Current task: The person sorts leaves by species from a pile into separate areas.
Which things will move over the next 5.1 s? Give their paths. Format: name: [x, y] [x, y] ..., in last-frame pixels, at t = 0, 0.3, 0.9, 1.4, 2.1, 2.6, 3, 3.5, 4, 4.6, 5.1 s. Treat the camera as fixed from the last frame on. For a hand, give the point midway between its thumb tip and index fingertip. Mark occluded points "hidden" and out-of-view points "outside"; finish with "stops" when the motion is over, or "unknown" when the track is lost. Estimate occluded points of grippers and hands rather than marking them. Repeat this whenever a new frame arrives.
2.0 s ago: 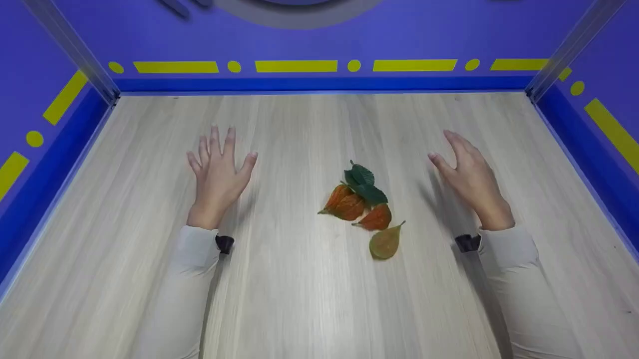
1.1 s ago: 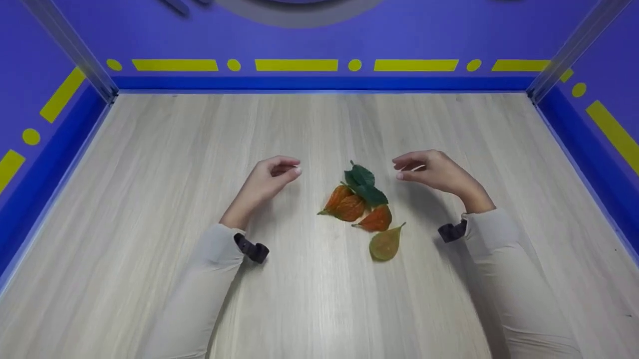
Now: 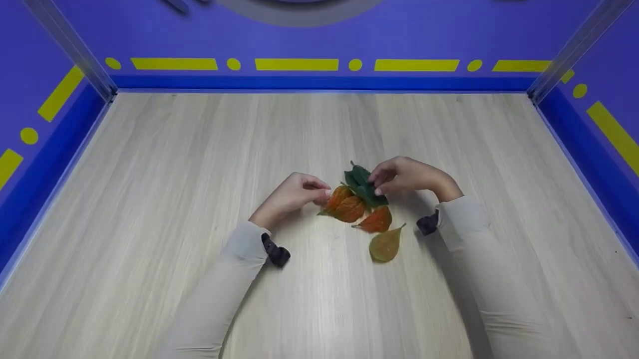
orange leaf with green tip: [338, 196] [339, 196] [339, 197] [339, 198] [331, 197] [321, 188] [314, 183] [291, 178] [271, 175] [246, 173] [228, 171]
dark green oval leaf: [370, 195] [370, 196] [369, 197] [371, 196] [375, 193] [377, 191] [378, 190] [380, 189] [382, 189] [385, 190] [387, 192]
left hand: [334, 197] [335, 200] [334, 203] [336, 202] [330, 201] [315, 194] [306, 189] [286, 180] [266, 179] [239, 178] [222, 176]
right hand: [377, 192] [376, 195] [378, 195] [379, 194] [382, 191] [383, 188] [386, 186] [389, 185] [391, 185] [394, 186] [396, 189]

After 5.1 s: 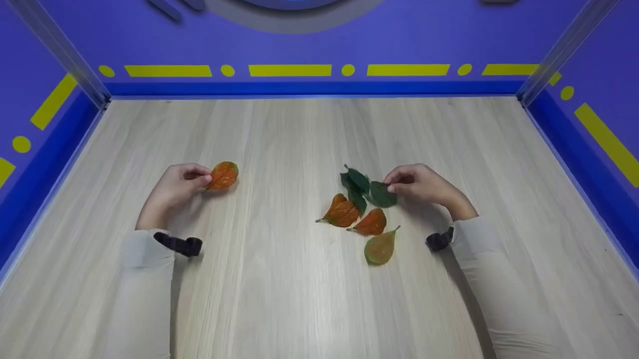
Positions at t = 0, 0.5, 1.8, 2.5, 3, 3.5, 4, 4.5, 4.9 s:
orange leaf with green tip: [223, 177] [211, 176] [207, 180] stops
dark green oval leaf: [381, 194] [383, 196] [385, 198] [392, 193] [408, 183] [421, 178] [431, 177] [443, 176] [450, 179]
left hand: [217, 182] [206, 182] [202, 183] [201, 169] [222, 165] [246, 167] [271, 175] [305, 188] [320, 195]
right hand: [390, 192] [391, 193] [392, 195] [400, 189] [415, 181] [429, 176] [440, 176] [453, 176] [461, 178]

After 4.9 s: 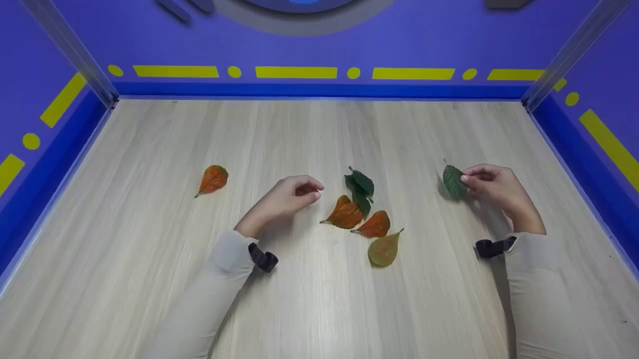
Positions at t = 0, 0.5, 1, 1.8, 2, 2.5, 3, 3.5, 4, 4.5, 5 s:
orange leaf with long stem: [340, 206] [340, 206] [340, 206] [340, 206] [341, 205] [342, 205] [340, 205] [337, 205] [330, 201] [325, 199] [320, 193]
left hand: [324, 196] [332, 203] [335, 205] [339, 209] [340, 211] [339, 214] [338, 214] [334, 213] [326, 207] [320, 205] [315, 200]
right hand: [465, 182] [469, 181] [471, 183] [474, 185] [474, 185] [475, 185] [476, 183] [479, 181] [476, 173] [454, 173] [435, 178]

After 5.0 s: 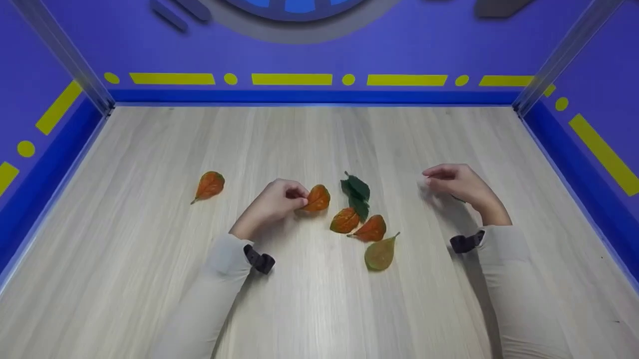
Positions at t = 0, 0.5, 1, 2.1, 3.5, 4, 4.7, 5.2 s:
orange leaf with long stem: [316, 198] [306, 191] [285, 182] [243, 169] [188, 168] [188, 177] [188, 180] [189, 182]
left hand: [312, 205] [300, 198] [280, 188] [237, 178] [184, 178] [183, 187] [185, 191] [185, 193]
right hand: [429, 182] [409, 187] [399, 187] [376, 184] [367, 186] [362, 186] stops

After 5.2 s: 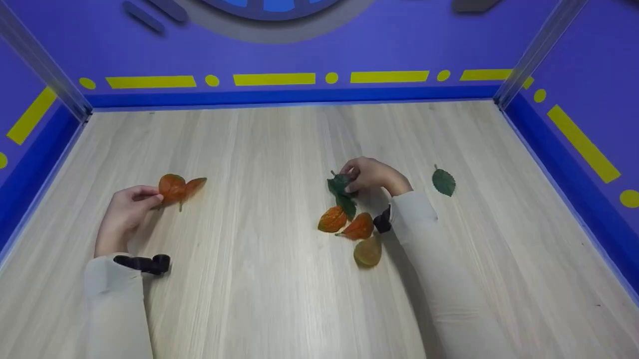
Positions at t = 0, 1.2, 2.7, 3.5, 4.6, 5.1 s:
green serrated leaf: [343, 183] [345, 184] [353, 175] [359, 166] [391, 159] [401, 160]
left hand: [168, 198] [161, 196] [176, 179] [206, 180] [273, 190] [302, 201]
right hand: [348, 187] [350, 186] [360, 172] [367, 164] [401, 158] [412, 160]

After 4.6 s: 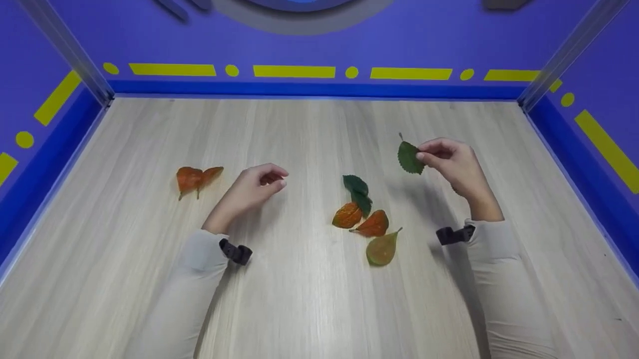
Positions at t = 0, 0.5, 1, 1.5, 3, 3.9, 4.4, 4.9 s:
green serrated leaf: [410, 158] [421, 160] [434, 164] [448, 168] [459, 179] [460, 185] stops
left hand: [290, 183] [318, 195] [334, 205] [340, 208] [351, 212] [348, 213] [346, 212] [343, 212]
right hand: [421, 157] [431, 160] [445, 164] [456, 168] [469, 179] [468, 185] stops

